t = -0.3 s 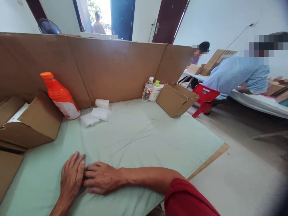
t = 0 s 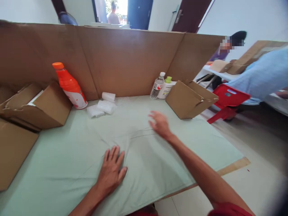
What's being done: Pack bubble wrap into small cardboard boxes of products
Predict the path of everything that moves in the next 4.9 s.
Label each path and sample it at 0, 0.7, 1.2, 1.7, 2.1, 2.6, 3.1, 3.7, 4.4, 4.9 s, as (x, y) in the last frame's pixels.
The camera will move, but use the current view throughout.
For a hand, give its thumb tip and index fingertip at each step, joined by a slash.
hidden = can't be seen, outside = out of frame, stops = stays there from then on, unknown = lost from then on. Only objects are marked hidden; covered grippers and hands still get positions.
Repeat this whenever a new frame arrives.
long cardboard box with white product: (189, 100) (176, 104) (116, 153) (99, 135) (92, 131) (90, 129) (83, 130) stops
bubble wrap sheet: (108, 97) (108, 97) (108, 97) (108, 97) (108, 97) (124, 98) (132, 129) (130, 138) (133, 155) (135, 158)
bubble wrap sheet: (107, 107) (107, 107) (107, 107) (107, 107) (107, 107) (107, 107) hidden hidden hidden (119, 110)
left hand: (123, 166)/(124, 153) (135, 169)/(136, 156) (97, 174)/(88, 157) (86, 155)/(84, 147) (83, 151)/(80, 149) (83, 150)/(80, 150) unknown
right hand: (150, 121)/(147, 116) (174, 108)/(174, 109) (156, 140)/(148, 132) (124, 136)/(119, 133) (118, 109)/(117, 108) (126, 102)/(125, 100) (139, 146)/(136, 143) (137, 153)/(132, 155) (144, 159)/(140, 160) (125, 110)/(121, 106)

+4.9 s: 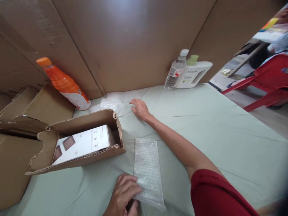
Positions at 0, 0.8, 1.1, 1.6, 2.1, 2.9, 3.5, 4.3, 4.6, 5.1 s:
bubble wrap sheet: (148, 171) (146, 175) (148, 201) (148, 199) (148, 202) (144, 166) (144, 178) (142, 186) (142, 176) (135, 175)
bubble wrap sheet: (126, 108) (150, 130) (140, 142) (139, 143) (135, 148) (136, 143) (137, 154) (139, 167) (139, 160) (132, 170)
left hand: (134, 199)/(142, 193) (134, 204)/(143, 204) (134, 215)/outside (134, 215)/outside (134, 215)/outside (133, 158)/(136, 149) (135, 182)/(140, 172) (131, 188)/(136, 176) (130, 171)/(132, 161) (136, 194)/(133, 172)
right hand: (133, 108)/(128, 104) (147, 133)/(149, 133) (134, 166)/(136, 156) (147, 166)/(140, 157) (135, 168)/(135, 161) (152, 185)/(146, 171) (153, 177)/(146, 171) (152, 186)/(145, 177) (151, 186)/(145, 175) (146, 183)/(140, 174)

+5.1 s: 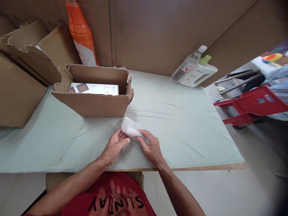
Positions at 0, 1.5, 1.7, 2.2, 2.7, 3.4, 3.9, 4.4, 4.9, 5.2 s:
long cardboard box with white product: (95, 92) (95, 92) (95, 92) (95, 92) (95, 92) (95, 92) (125, 96) (25, 97) (40, 90) (45, 92)
bubble wrap sheet: (132, 130) (127, 142) (125, 142) (141, 76) (128, 89) (43, 67) stops
bubble wrap sheet: (130, 126) (127, 142) (125, 142) (141, 76) (128, 89) (43, 67) stops
left hand: (131, 138)/(130, 129) (113, 149)/(119, 147) (112, 150)/(120, 145) (94, 124)/(102, 118) (95, 124)/(101, 120) (75, 116)/(73, 108) (97, 119)/(95, 105) (39, 131)/(16, 124) (49, 123)/(34, 118) (58, 126)/(44, 122)
right hand: (138, 136)/(135, 131) (126, 147)/(124, 134) (123, 144)/(120, 139) (135, 73)/(140, 71) (125, 84)/(132, 85) (136, 100)/(138, 95) (139, 111)/(141, 109) (71, 102)/(72, 86) (72, 103)/(68, 89) (73, 105)/(67, 92)

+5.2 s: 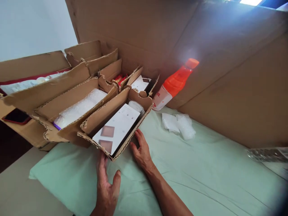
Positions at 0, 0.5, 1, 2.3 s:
left hand: (115, 168)/(103, 153) (117, 166)/(103, 148) stops
right hand: (132, 143)/(133, 129) (129, 142)/(131, 127) (130, 141)/(128, 128) (127, 95)/(129, 97)

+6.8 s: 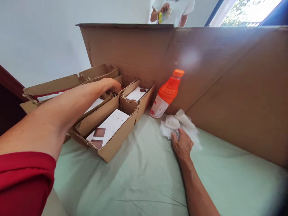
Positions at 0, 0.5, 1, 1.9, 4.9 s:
small bubble wrap roll: hidden hidden (129, 62) (198, 131) hidden
large folded bubble wrap: (94, 105) (94, 105) (94, 105) hidden (171, 129)
rolled bubble wrap piece: (185, 120) (185, 120) (185, 120) (185, 120) (194, 118)
right hand: (174, 133)/(177, 128) (173, 135)/(176, 130) (178, 130)/(183, 125) (189, 133)/(189, 132) (187, 122)/(201, 115)

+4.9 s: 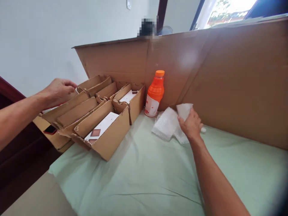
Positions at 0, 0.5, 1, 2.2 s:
small folded bubble wrap: hidden hidden (134, 108) (206, 135)
rolled bubble wrap piece: (184, 112) (180, 115) (191, 114) (191, 114)
right hand: (179, 117)/(191, 109) (174, 122)/(179, 116) (175, 120)/(177, 107) (205, 133)/(211, 130)

